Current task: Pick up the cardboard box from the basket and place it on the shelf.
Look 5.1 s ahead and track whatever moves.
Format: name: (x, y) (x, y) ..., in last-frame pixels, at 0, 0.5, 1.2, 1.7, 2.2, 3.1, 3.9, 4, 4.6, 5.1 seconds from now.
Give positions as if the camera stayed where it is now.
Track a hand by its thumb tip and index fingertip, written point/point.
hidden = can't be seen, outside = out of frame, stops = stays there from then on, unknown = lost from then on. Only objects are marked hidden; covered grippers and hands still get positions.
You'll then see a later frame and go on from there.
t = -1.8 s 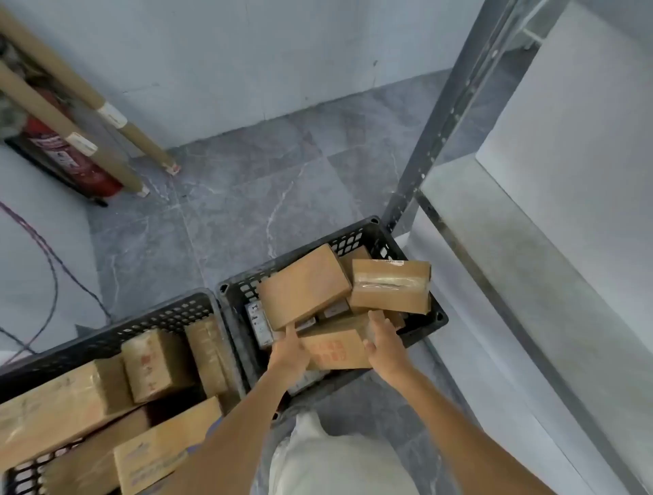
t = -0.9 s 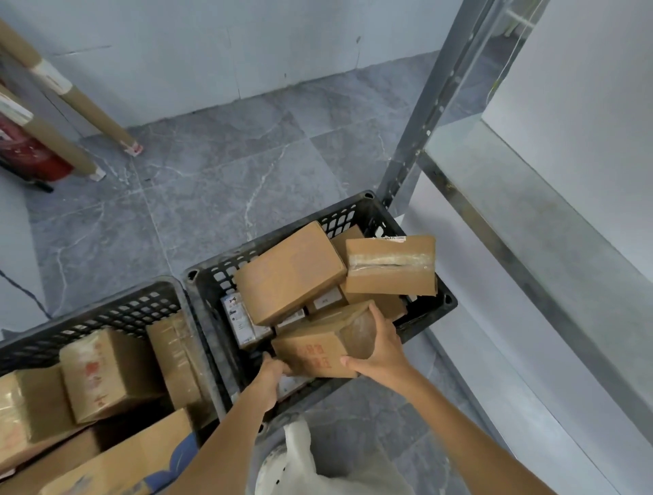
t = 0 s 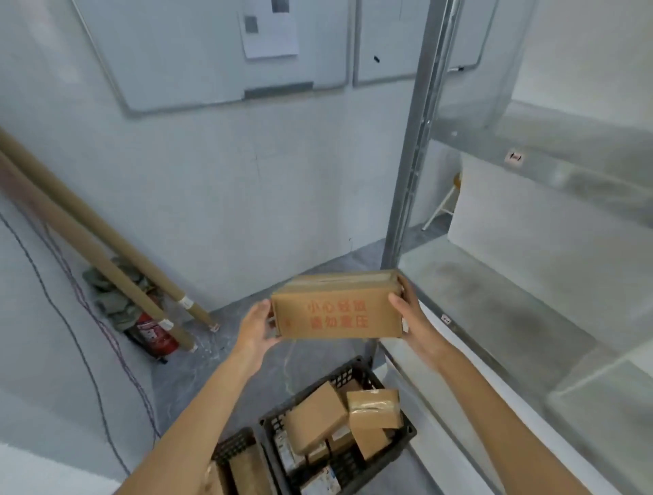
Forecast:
cardboard box with red lettering: (338, 307) (360, 241) (608, 345) outside outside outside hidden hidden hidden hidden
left hand: (269, 300)/(279, 303) (253, 213)/(269, 231) (471, 318)/(446, 267) outside/(645, 282) outside unknown
right hand: (385, 292)/(393, 272) (483, 205)/(469, 187) outside unknown

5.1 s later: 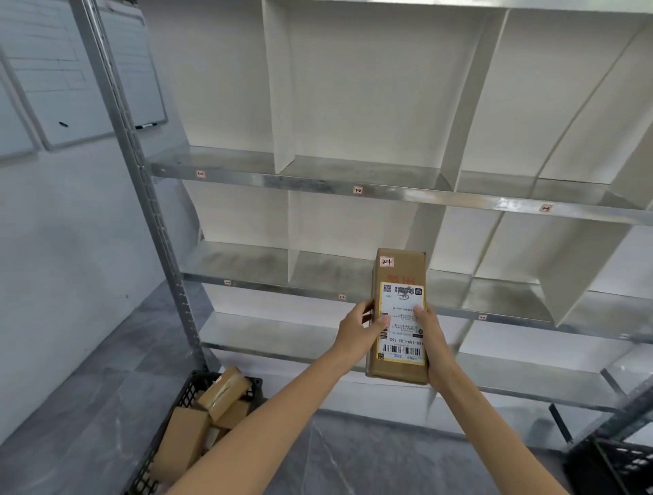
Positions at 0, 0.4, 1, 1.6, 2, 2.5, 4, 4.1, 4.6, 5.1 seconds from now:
cardboard box with red lettering: (399, 316) (361, 321) (246, 276) (222, 243) (217, 234) stops
left hand: (388, 316)/(379, 301) (345, 325)/(338, 307) (225, 276)/(224, 264) (202, 250)/(202, 232) (192, 236)/(202, 232) (186, 231)/(195, 229) (195, 236)/(201, 234) (194, 235)/(201, 234) (178, 209)/(177, 206) (173, 210)/(174, 205)
right hand: (411, 307)/(405, 302) (372, 313)/(371, 304) (247, 266)/(255, 258) (224, 254)/(235, 228) (216, 242)/(230, 225) (208, 245)/(218, 227) (211, 249)/(218, 229) (210, 244)/(221, 228) (216, 226)/(225, 208) (206, 214)/(205, 210)

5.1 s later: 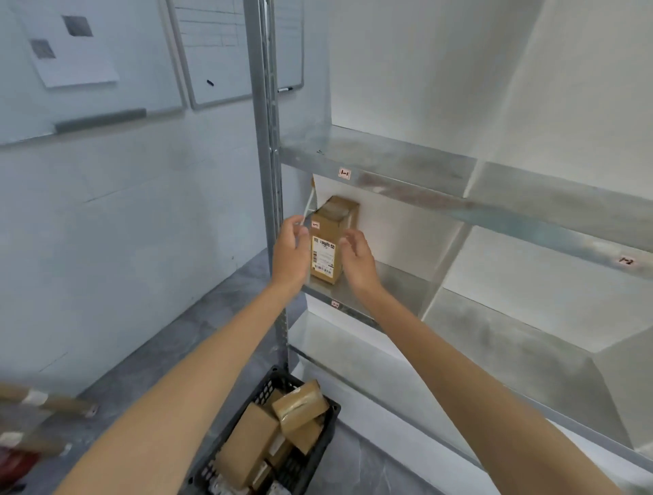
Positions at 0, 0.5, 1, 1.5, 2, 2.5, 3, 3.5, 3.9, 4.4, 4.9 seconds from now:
small taped cardboard box: (300, 406) (300, 406) (300, 406) (300, 406) (300, 406) (300, 408) (294, 389) (252, 296) (259, 244) (338, 263) (491, 277)
left hand: (302, 228)/(304, 218) (268, 369)/(268, 352) (239, 423)/(243, 406) (272, 379)/(272, 373) (278, 387)/(280, 383) (287, 409)/(287, 404) (274, 399)/(262, 395) (207, 310)/(208, 308) (187, 245)/(209, 256) (272, 244)/(282, 228) (443, 256)/(429, 232)
right hand: (343, 240)/(341, 230) (347, 348)/(332, 352) (322, 381)/(309, 386) (337, 361)/(328, 365) (324, 374)/(323, 374) (310, 402)/(319, 388) (307, 385)/(311, 380) (285, 285)/(287, 270) (302, 231)/(304, 221) (417, 224)/(385, 245) (627, 299)/(615, 274)

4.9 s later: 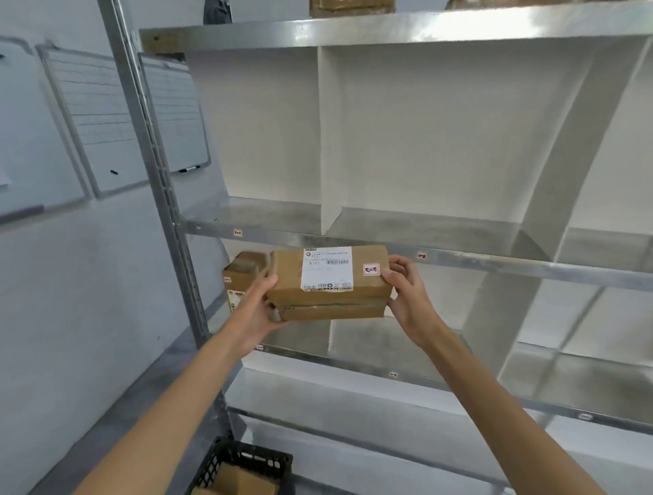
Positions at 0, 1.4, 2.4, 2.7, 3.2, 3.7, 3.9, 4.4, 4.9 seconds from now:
small taped cardboard box: (330, 282) (421, 298) (437, 276) (434, 283) (418, 317) (416, 316) (412, 309) (387, 328) (379, 341)
left hand: (283, 272)/(284, 261) (415, 302)/(383, 271) (382, 281)/(373, 267) (375, 292)/(365, 277) (364, 330)/(356, 312) (370, 322)/(366, 304) (367, 315)/(370, 300) (363, 327)/(367, 330) (349, 358)/(356, 348)
right hand: (381, 274)/(382, 262) (456, 269)/(432, 260) (491, 284)/(483, 260) (486, 285)/(477, 269) (465, 320)/(459, 303) (453, 323)/(452, 310) (445, 315)/(442, 304) (413, 330)/(416, 329) (405, 349)/(406, 341)

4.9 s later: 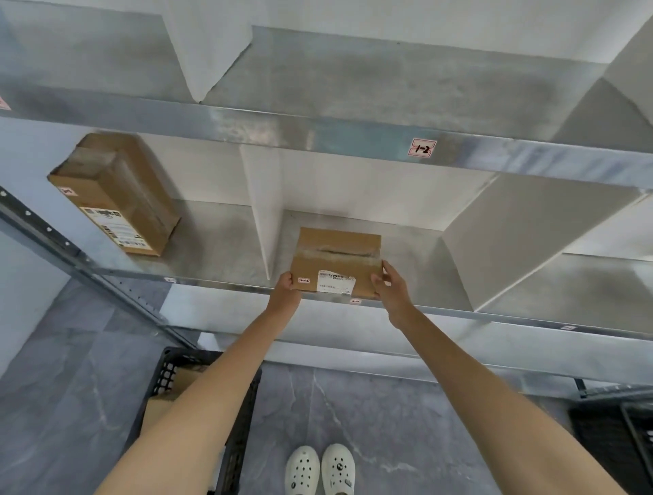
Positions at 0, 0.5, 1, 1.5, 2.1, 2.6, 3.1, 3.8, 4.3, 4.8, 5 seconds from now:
small taped cardboard box: (336, 263) (332, 251) (323, 232) (319, 244) stops
plain cardboard box with scribbled label: hidden hidden hidden hidden (167, 432) (167, 432) (167, 432) (167, 432) (162, 434) (132, 421) (69, 421)
left hand: (293, 296)/(304, 279) (294, 286)/(301, 269) (301, 251)/(299, 246) (310, 231)/(315, 237) (102, 391)/(141, 378) outside outside outside (163, 467)/(157, 472) (118, 486)/(113, 475) outside
right hand: (371, 275)/(373, 262) (363, 264)/(366, 255) (353, 244)/(361, 237) (369, 210)/(364, 213) (206, 340)/(195, 352) outside (53, 464)/(45, 488) (119, 413)/(126, 412) (164, 414)/(165, 398) (149, 386)/(142, 383) (100, 371)/(92, 369)

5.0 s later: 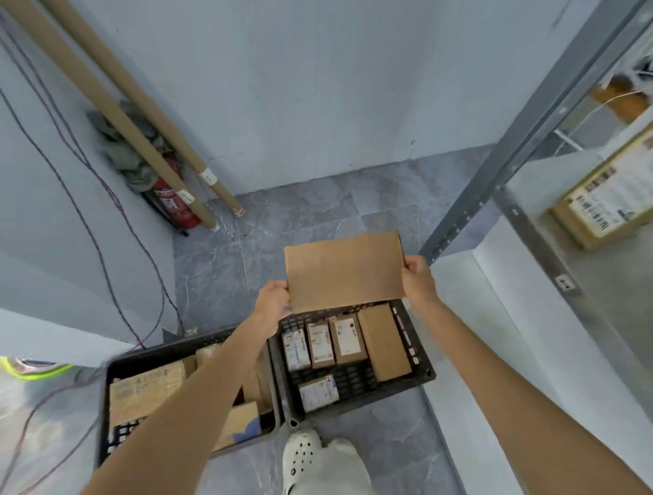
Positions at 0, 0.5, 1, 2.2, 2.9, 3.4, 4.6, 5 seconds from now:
plain cardboard box with scribbled label: (344, 272) (366, 82) outside hidden hidden hidden hidden hidden
left hand: (287, 302)/(294, 290) outside/(233, 67) unknown
right hand: (404, 271)/(399, 262) outside/(544, 29) unknown

